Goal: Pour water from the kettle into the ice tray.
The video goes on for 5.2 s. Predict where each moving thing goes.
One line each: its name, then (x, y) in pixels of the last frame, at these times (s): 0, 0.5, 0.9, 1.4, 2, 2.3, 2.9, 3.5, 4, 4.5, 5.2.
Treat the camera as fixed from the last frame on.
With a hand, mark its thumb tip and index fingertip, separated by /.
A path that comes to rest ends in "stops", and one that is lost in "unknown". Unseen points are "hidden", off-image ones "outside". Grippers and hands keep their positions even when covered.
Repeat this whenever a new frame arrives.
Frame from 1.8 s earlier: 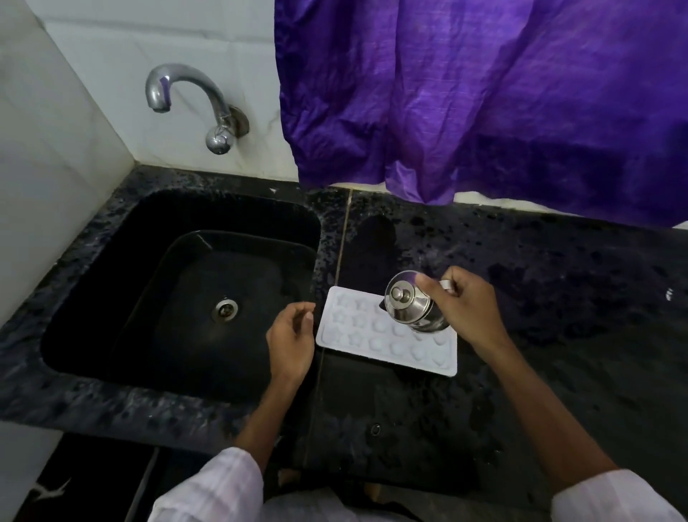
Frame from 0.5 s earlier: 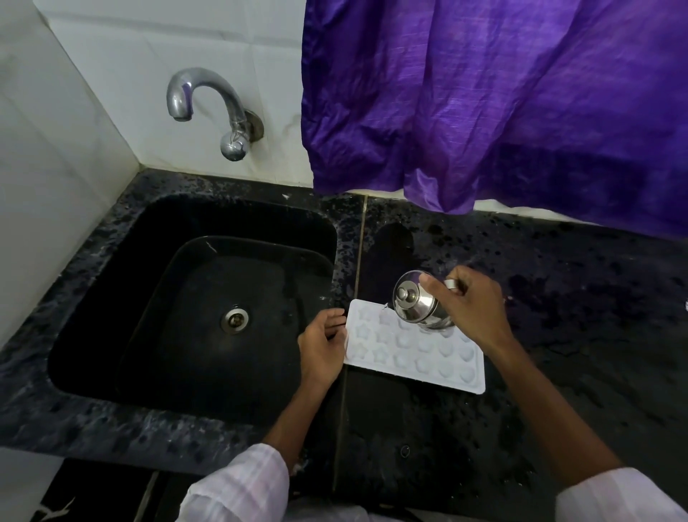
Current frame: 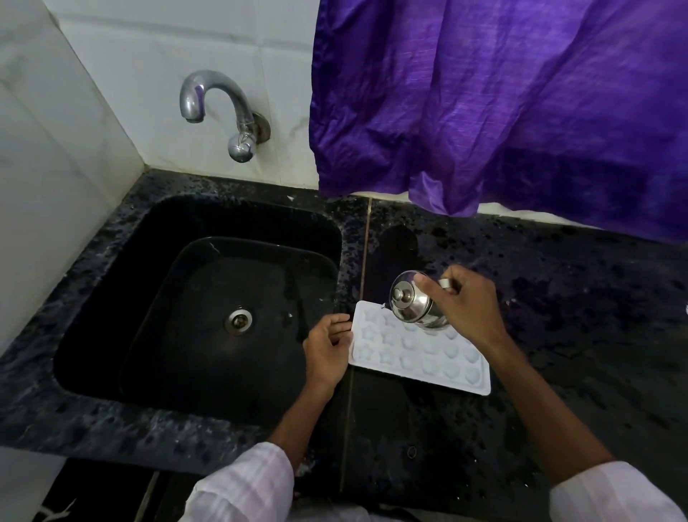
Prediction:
small steel kettle: (419, 299) (415, 309) (414, 319) (414, 336) (426, 343) (437, 347) (442, 343) (445, 327) (455, 322) (464, 315) (466, 315)
left hand: (346, 334)/(346, 318) (347, 335)/(348, 321) (347, 337)/(347, 324) (346, 338)/(348, 326) (345, 339)/(346, 327) stops
right hand: (420, 276)/(453, 296) (417, 286)/(451, 307) (416, 297)/(452, 317) (413, 313)/(451, 333) (425, 321)/(466, 343) (437, 326)/(477, 350) (442, 323)/(480, 347) (446, 308)/(484, 330) (457, 302)/(492, 326) (465, 294)/(500, 319) (467, 294)/(502, 318)

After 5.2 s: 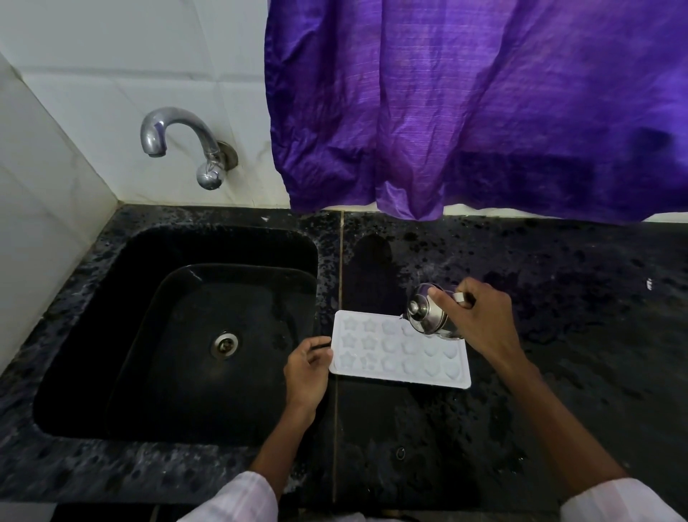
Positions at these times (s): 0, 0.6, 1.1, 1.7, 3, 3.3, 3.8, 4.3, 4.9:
small steel kettle: (433, 311) (430, 329) (432, 336) (433, 348) (458, 355) (458, 354) (456, 341) (455, 335) (454, 325)
right hand: (433, 292)/(466, 310) (428, 312)/(465, 331) (431, 320)/(469, 339) (432, 334)/(470, 354) (456, 344)/(491, 366) (455, 343)/(491, 365) (451, 328)/(487, 348) (451, 322)/(487, 341) (450, 313)/(483, 331)

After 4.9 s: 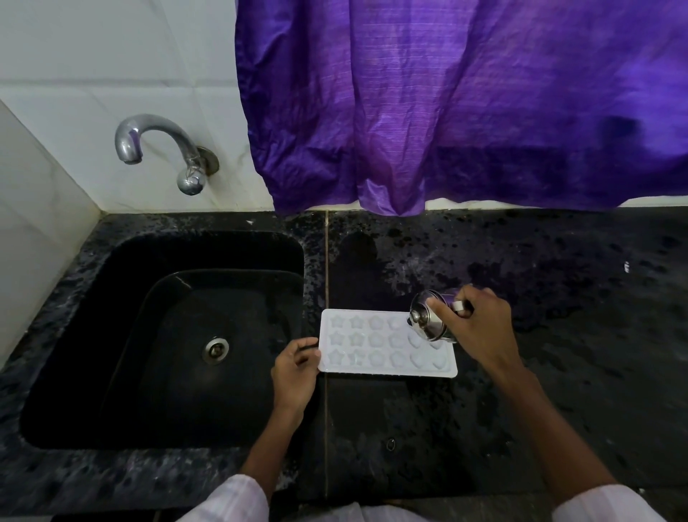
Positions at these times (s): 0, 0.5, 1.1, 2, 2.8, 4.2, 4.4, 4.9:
small steel kettle: (435, 315) (432, 307) (433, 305) (455, 308) (460, 321) (460, 346) (461, 346) (473, 346)
right hand: (431, 303)/(463, 319) (426, 294)/(458, 308) (428, 293)/(460, 306) (450, 299)/(483, 312) (456, 313)/(488, 329) (453, 338)/(490, 354) (454, 339)/(489, 354) (466, 340)/(502, 357)

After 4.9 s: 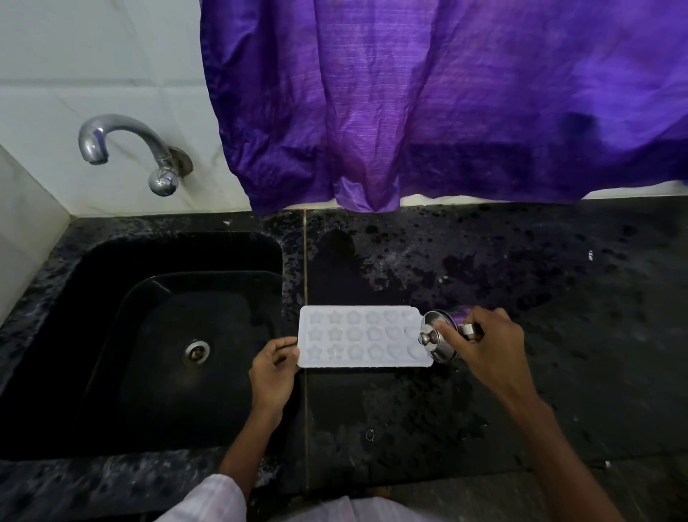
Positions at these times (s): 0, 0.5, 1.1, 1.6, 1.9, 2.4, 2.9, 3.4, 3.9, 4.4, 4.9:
small steel kettle: (445, 334) (456, 335) (454, 330) (450, 318) (449, 313) (446, 302) (445, 299) (450, 299) (385, 286) (323, 259) (311, 250)
left hand: (298, 349)/(297, 341) (299, 351)/(297, 342) (298, 352)/(296, 343) (299, 353)/(299, 345) (298, 354)/(299, 346) (297, 353)/(299, 346) (295, 349)/(299, 341) (288, 340)/(293, 333) (328, 281)/(334, 277) (294, 250)/(296, 250) (290, 248)/(285, 245)
right hand: (439, 329)/(471, 343) (451, 329)/(483, 345) (447, 323)/(478, 337) (443, 311)/(473, 324) (442, 307)/(474, 318) (438, 295)/(469, 304) (438, 292)/(468, 300) (460, 273)/(479, 298) (408, 264)/(424, 288) (342, 240)/(350, 255) (337, 236)/(333, 249)

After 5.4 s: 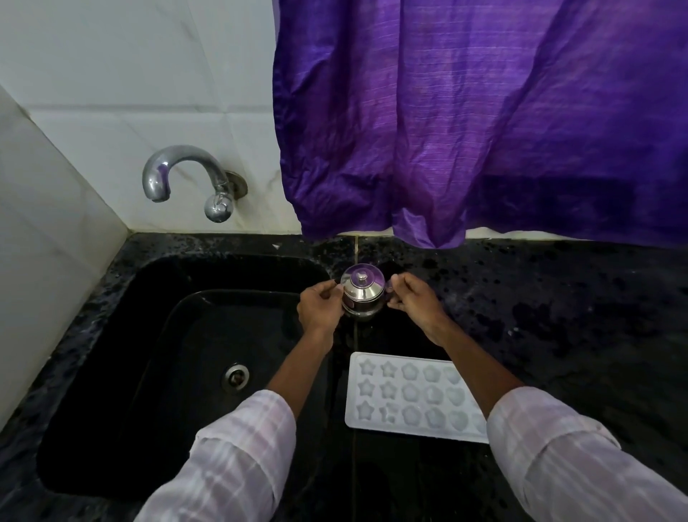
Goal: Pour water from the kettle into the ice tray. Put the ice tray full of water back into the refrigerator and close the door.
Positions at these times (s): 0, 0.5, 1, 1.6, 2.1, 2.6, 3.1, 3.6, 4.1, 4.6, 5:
white ice tray: (419, 396) (419, 396) (421, 396) (434, 410) (499, 446) outside outside outside hidden hidden hidden
left hand: (338, 286)/(332, 281) (342, 350)/(339, 337) (346, 381)/(346, 372) (355, 401)/(358, 386) (407, 408)/(410, 392) (487, 459)/(495, 446) outside outside unknown
right hand: (393, 277)/(387, 289) (455, 340)/(446, 337) (502, 402)/(501, 387) (514, 419)/(506, 405) (600, 486)/(591, 465) outside outside unknown

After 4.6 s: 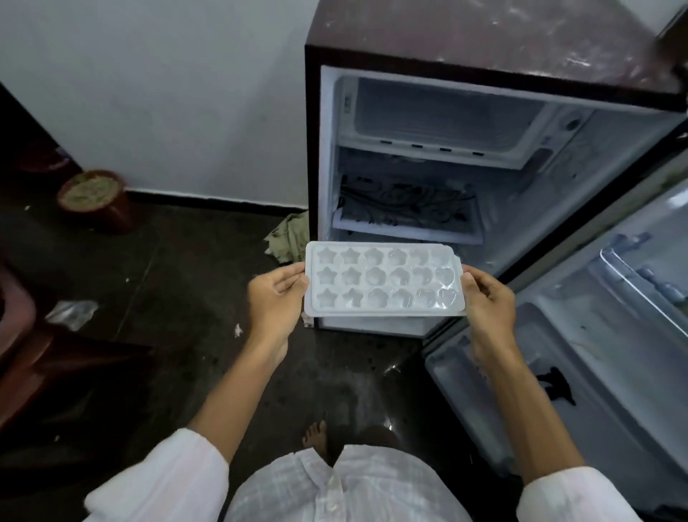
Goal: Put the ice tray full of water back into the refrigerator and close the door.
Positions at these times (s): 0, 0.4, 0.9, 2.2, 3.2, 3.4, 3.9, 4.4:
white ice tray: (385, 279) (414, 219) (429, 166) (420, 122) stops
left hand: (303, 278)/(303, 265) (338, 206)/(338, 195) (363, 161)/(367, 148) (389, 105)/(386, 106) (388, 126)/(378, 113) (406, 156)/(402, 128) (468, 238)/(468, 200) (597, 379)/(612, 332)
right hand: (466, 276)/(456, 266) (495, 216)/(485, 210) (507, 168)/(496, 166) (500, 122)/(496, 124) (481, 130)/(485, 119) (466, 152)/(485, 133) (472, 240)/(491, 212) (551, 371)/(612, 340)

